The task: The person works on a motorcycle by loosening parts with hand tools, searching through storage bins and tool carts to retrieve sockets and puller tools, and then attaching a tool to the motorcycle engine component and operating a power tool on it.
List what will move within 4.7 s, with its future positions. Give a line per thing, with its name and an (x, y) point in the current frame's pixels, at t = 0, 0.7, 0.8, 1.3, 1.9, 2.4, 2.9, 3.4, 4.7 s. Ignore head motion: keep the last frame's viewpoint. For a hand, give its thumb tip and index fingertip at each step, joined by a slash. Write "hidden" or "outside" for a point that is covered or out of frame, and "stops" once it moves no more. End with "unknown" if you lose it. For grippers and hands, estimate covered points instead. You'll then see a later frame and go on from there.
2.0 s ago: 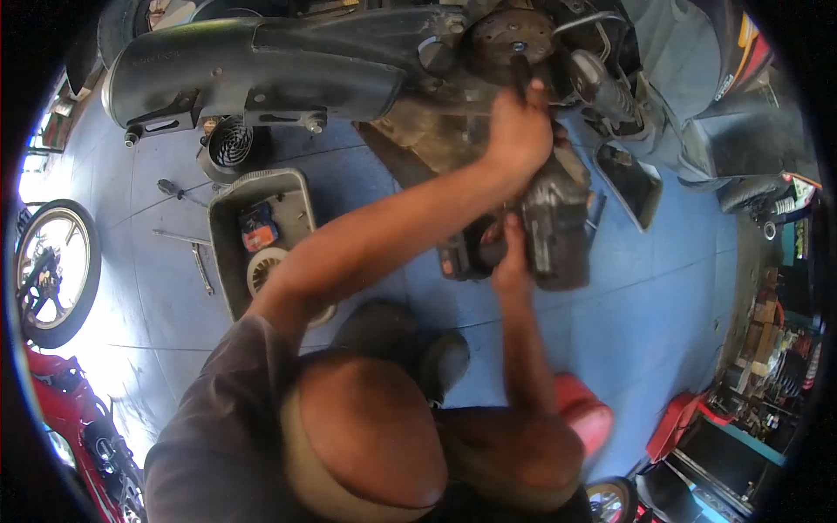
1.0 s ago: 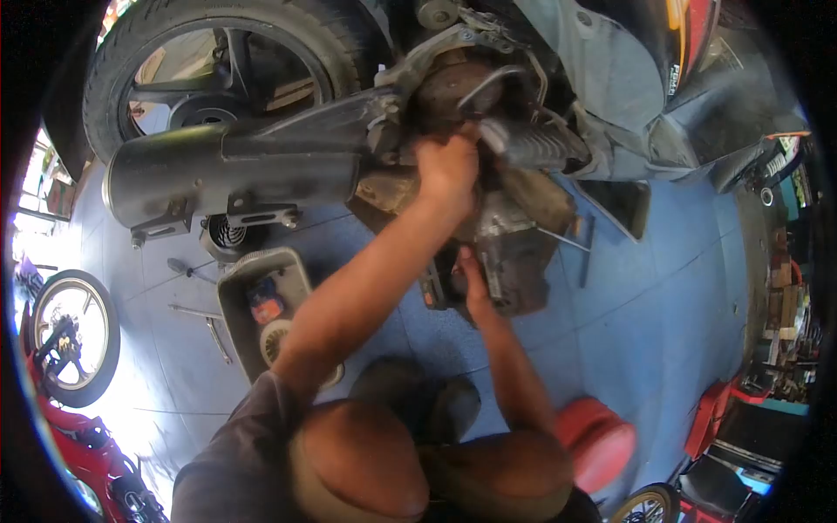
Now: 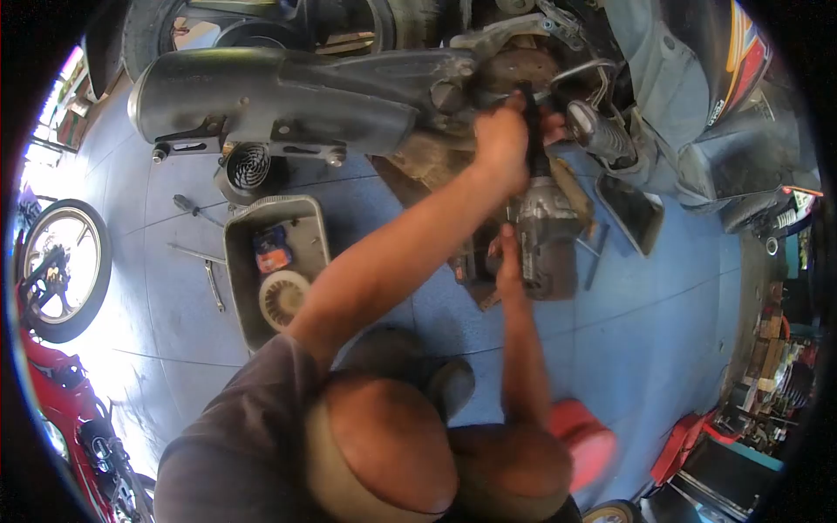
cordless impact wrench: (540, 235) (494, 341) (503, 343) (539, 340) (515, 319) stops
long black socket: (532, 124) (438, 276) (409, 271) (279, 246) (543, 277) (509, 252) (532, 256) (557, 262) (557, 262)
black-handled screwdriver: (190, 207) (190, 207) (190, 207) (190, 207) (190, 207) (190, 207) (190, 207) (177, 229) (546, 174)
left hand: (518, 92)/(535, 101) (450, 210)/(449, 218) (434, 235)/(432, 237) (295, 254)/(284, 249) (535, 229)/(524, 231) (511, 221)/(499, 206) (211, 222)/(214, 238) (170, 257)/(171, 257) (528, 137)/(523, 129)
right hand: (494, 229)/(500, 222) (504, 327)/(515, 307) (510, 336)/(523, 314) (537, 327)/(554, 317) (538, 285)/(546, 279) (497, 255)/(508, 244) (514, 246)/(529, 239) (504, 304)/(514, 288) (535, 182)/(547, 164)

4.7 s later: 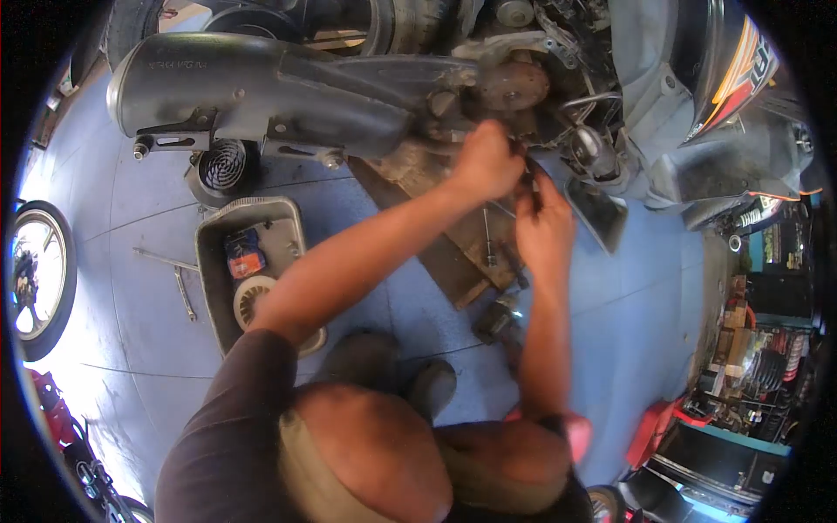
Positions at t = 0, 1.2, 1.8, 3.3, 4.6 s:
black-handled screwdriver: (527, 180) (543, 204) (531, 205) (536, 204) (540, 200)
left hand: (516, 147)/(510, 139) (520, 128)/(531, 130) (529, 125)/(534, 130) (521, 120)/(526, 120) (528, 112)/(539, 112)
right hand: (523, 190)/(533, 173) (542, 215)/(541, 203) (522, 217)/(543, 185) (531, 214)/(546, 186) (525, 222)/(554, 186)

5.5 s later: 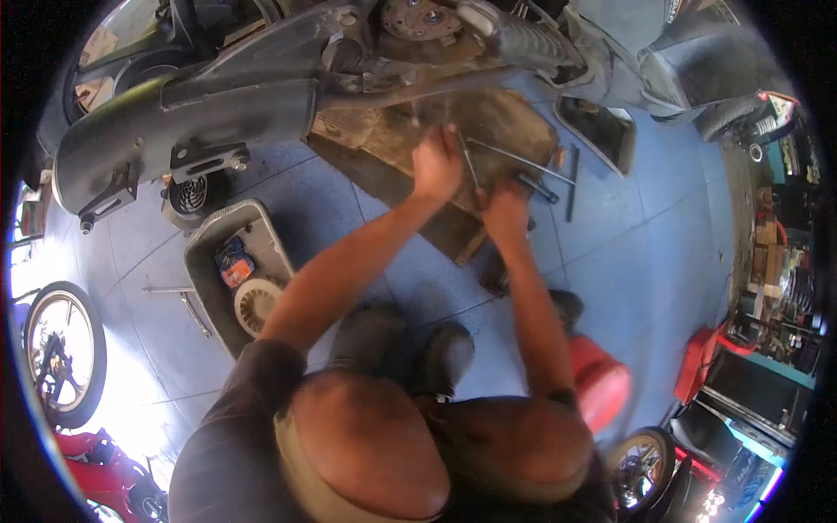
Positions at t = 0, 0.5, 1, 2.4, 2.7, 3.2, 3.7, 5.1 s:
black-handled screwdriver: (504, 207) hidden hidden hidden hidden hidden hidden (526, 212)
thin metal extension bar: (469, 163) (474, 168) (460, 112) (470, 100) (470, 91) (452, 68) (457, 90) (475, 160)
left hand: (448, 129)/(445, 137) (466, 137)/(458, 139) (434, 43)/(446, 51) (436, 30)/(454, 34) (441, 36)/(453, 32) (439, 40)/(455, 36) (439, 35)/(451, 34) (476, 181)/(463, 174)
right hand: (484, 191)/(498, 181) (479, 187)/(483, 177) (458, 96)/(457, 90) (470, 103)/(466, 75) (466, 111)/(469, 86) (465, 107)/(464, 79) (458, 123)/(471, 94) (480, 206)/(491, 184)

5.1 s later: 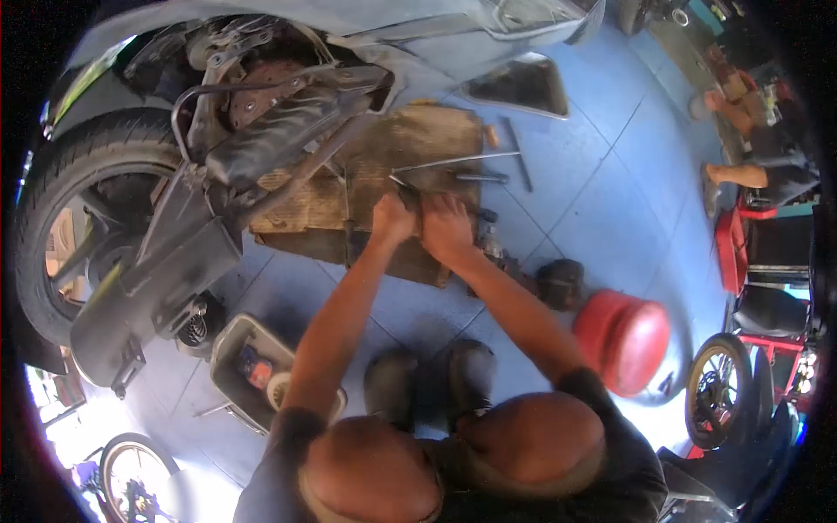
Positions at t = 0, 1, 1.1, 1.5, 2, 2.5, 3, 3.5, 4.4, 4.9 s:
black-handled screwdriver: (473, 211) hidden hidden hidden hidden hidden hidden hidden hidden (736, 444)
left hand: (415, 207)/(402, 205) (402, 479)/(379, 462) outside/(378, 514) outside unknown
right hand: (428, 227)/(428, 202) (571, 456)/(568, 438) (626, 516)/(602, 503) outside unknown

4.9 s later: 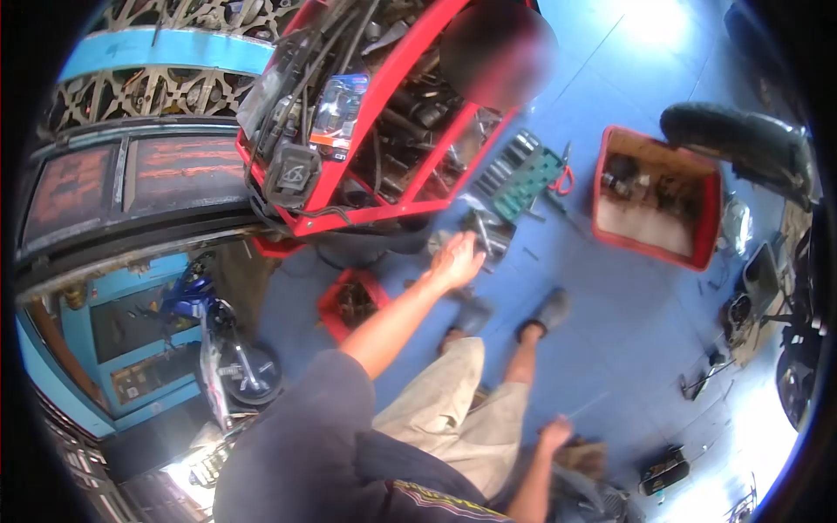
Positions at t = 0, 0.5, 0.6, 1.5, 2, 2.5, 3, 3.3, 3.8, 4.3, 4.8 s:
black-handled screwdriver: (565, 418) (544, 420) (555, 416) hidden hidden hidden (568, 369) (565, 374) (559, 355) (502, 105) (498, 154)
left hand: (483, 255)/(471, 238) (429, 124)/(405, 120) (429, 106)/(402, 96) (433, 104)/(424, 97) (439, 108)/(416, 93) (425, 150)/(403, 143) (442, 165)/(414, 149) (444, 164)/(419, 145) (494, 374)/(488, 344) (480, 359)/(457, 326) (474, 333)/(455, 314)
right hand: (561, 415)/(557, 421) (540, 417)/(539, 421) (552, 409)/(547, 414) (542, 409)/(538, 416) (546, 411)/(543, 420) (565, 390)/(565, 398) (561, 368)/(567, 376) (560, 375)/(565, 381) (562, 351)/(563, 361) (491, 103)/(494, 90) (494, 150)/(502, 148)

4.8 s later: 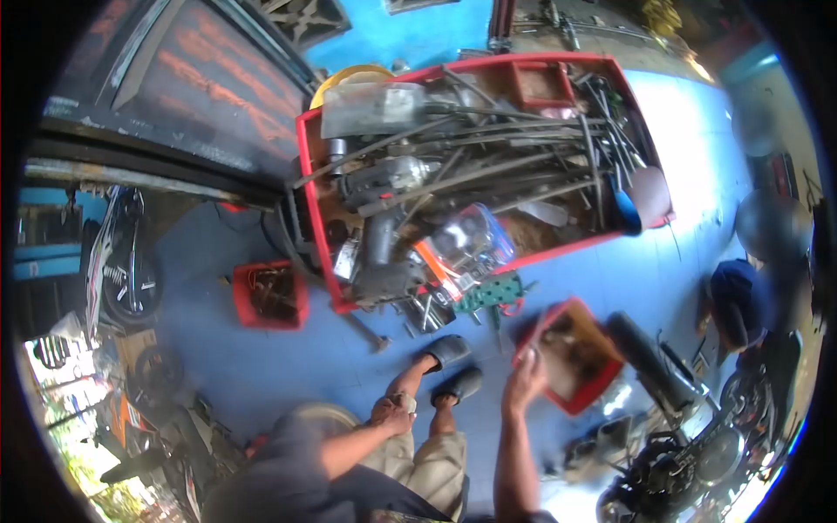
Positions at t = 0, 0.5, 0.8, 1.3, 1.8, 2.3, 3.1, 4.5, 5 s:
black-handled screwdriver: (530, 350) (537, 412) (525, 413) (529, 418) (535, 385) (565, 358) (573, 348) (572, 354) (569, 357)
left hand: (414, 416)/(401, 392) (357, 348)/(353, 348) (334, 145)/(310, 140) (351, 134)/(334, 120) (542, 381)/(543, 365) (539, 236)/(536, 224) (539, 236)/(527, 221) (529, 214)/(513, 195) (459, 205)/(438, 188)
right hand: (531, 350)/(533, 345) (532, 410)/(537, 396) (517, 413)/(520, 402) (527, 424)/(529, 418) (532, 391)/(538, 385) (563, 363)/(568, 358) (570, 353)/(576, 347) (572, 353)/(571, 357) (569, 359)/(569, 362)

